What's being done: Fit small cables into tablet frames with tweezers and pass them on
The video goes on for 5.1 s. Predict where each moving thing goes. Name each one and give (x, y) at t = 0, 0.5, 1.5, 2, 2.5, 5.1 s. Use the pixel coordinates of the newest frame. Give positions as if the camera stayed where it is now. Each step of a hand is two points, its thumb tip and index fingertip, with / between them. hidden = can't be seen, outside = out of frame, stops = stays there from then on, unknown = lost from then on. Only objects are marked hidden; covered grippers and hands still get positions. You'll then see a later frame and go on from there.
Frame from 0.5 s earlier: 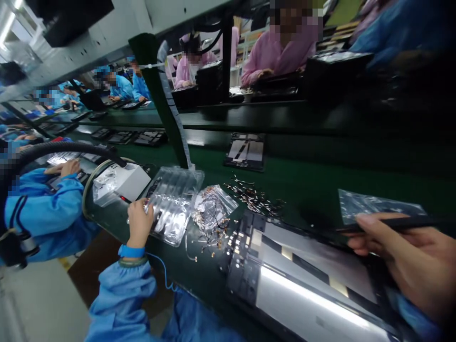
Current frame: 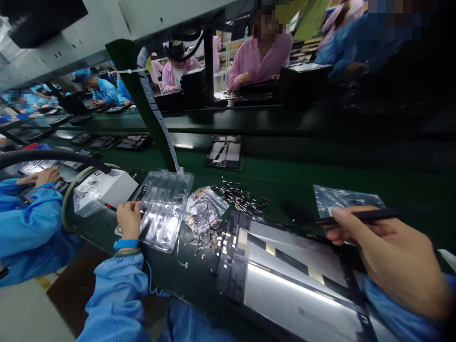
black tweezers: (360, 217) (372, 241) (266, 272) (325, 284) (331, 295) hidden
thin black flex cable: hidden (149, 187) (249, 237) (254, 228) (277, 241) hidden
left hand: (140, 203)/(138, 205) (147, 195)/(145, 191) (246, 241)/(252, 249) (257, 234)/(270, 248) (272, 250)/(279, 263) (88, 274)/(85, 277)
right hand: (326, 210)/(332, 216) (340, 231)/(318, 228) (269, 255)/(252, 235) (313, 255)/(302, 260) (323, 259)/(309, 261) unknown

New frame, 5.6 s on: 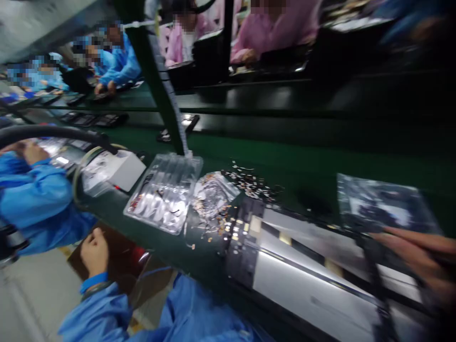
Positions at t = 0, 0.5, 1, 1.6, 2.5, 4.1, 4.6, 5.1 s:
black tweezers: hidden (330, 255) (320, 249) (336, 258) (363, 273) outside hidden hidden
black tablet frame with silver back: (331, 280) (331, 280) (331, 280) (331, 280) (331, 280) (289, 195) hidden hidden
thin black flex cable: hidden hidden (320, 218) (339, 235) (340, 231) hidden hidden hidden
left hand: (100, 229)/(106, 234) (202, 194)/(211, 171) (305, 231)/(307, 228) (290, 222)/(319, 228) (289, 224)/(318, 226) (342, 259)/(296, 248) (281, 192)/(279, 185) (168, 196)/(161, 200)

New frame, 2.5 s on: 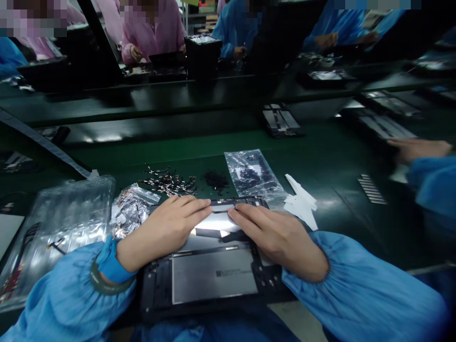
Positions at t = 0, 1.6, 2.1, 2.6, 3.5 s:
black tweezers: (235, 237) (304, 243) hidden hidden (198, 235)
black tablet frame with silver back: (212, 258) (144, 216) hidden hidden (93, 150)
thin black flex cable: hidden hidden hidden (67, 259) (157, 263)
left hand: (193, 219)/(212, 210) (202, 249)/(176, 257) (172, 198)/(175, 189) (69, 250)/(61, 260) (146, 276)/(148, 271)
right hand: (247, 218)/(230, 211) (272, 250)/(267, 249) unknown

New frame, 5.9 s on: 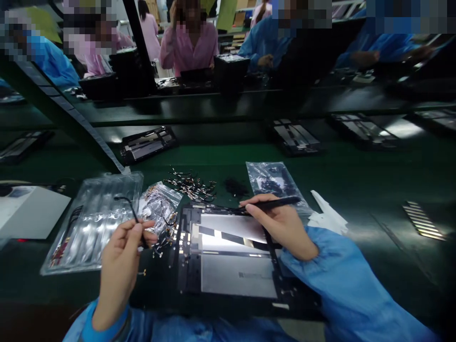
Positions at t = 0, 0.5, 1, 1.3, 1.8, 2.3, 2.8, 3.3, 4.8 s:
black tweezers: (271, 204) (257, 236) (331, 226) (297, 206) (262, 253) (265, 248) (271, 242) (332, 223) (239, 241)
black tablet frame with silver back: (148, 144) (148, 144) (127, 138) (112, 133) stops
thin black flex cable: (133, 211) (226, 237) (289, 219) (267, 210) (246, 216) (241, 218) (243, 223) (295, 214) (236, 218)
left hand: (144, 222)/(139, 223) (223, 242)/(220, 237) unknown
right hand: (248, 204)/(246, 204) (232, 224)/(224, 224) (288, 211)/(282, 211) (265, 198)/(260, 201) (258, 228)/(246, 225) (251, 227)/(245, 226) (249, 228)/(241, 226) (294, 214)/(290, 208) (253, 225)/(239, 217)

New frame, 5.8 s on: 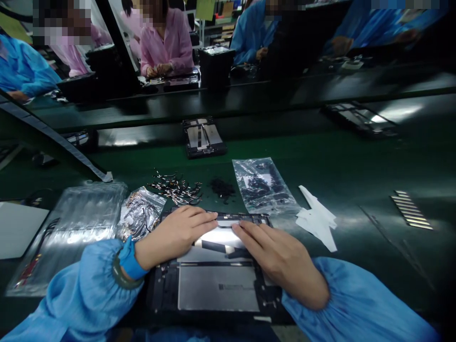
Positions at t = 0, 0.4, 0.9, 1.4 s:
black tweezers: (239, 253) (239, 253) (304, 263) (312, 273)
black tablet frame with silver back: (216, 266) (216, 266) (219, 264) (142, 202)
left hand: (195, 227)/(218, 224) (197, 228)/(218, 224) (209, 222)/(215, 211) (197, 211)/(189, 227)
right hand: (253, 237)/(235, 227) (252, 237)/(235, 226) (283, 244)/(284, 236) (280, 265)/(273, 258)

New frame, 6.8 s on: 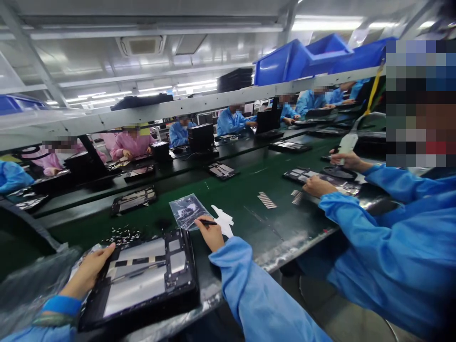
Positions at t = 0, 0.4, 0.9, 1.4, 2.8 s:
black tweezers: (207, 222) (215, 219) (210, 219) (206, 219) (162, 222)
left hand: (115, 243)/(111, 254) (143, 224)/(142, 222) (197, 225)/(193, 219) (196, 225)/(194, 224) (129, 268)/(133, 251)
right hand: (195, 219)/(196, 217) (202, 218)/(203, 217) (197, 219)/(204, 221) (193, 220)/(198, 222) (150, 223)/(159, 228)

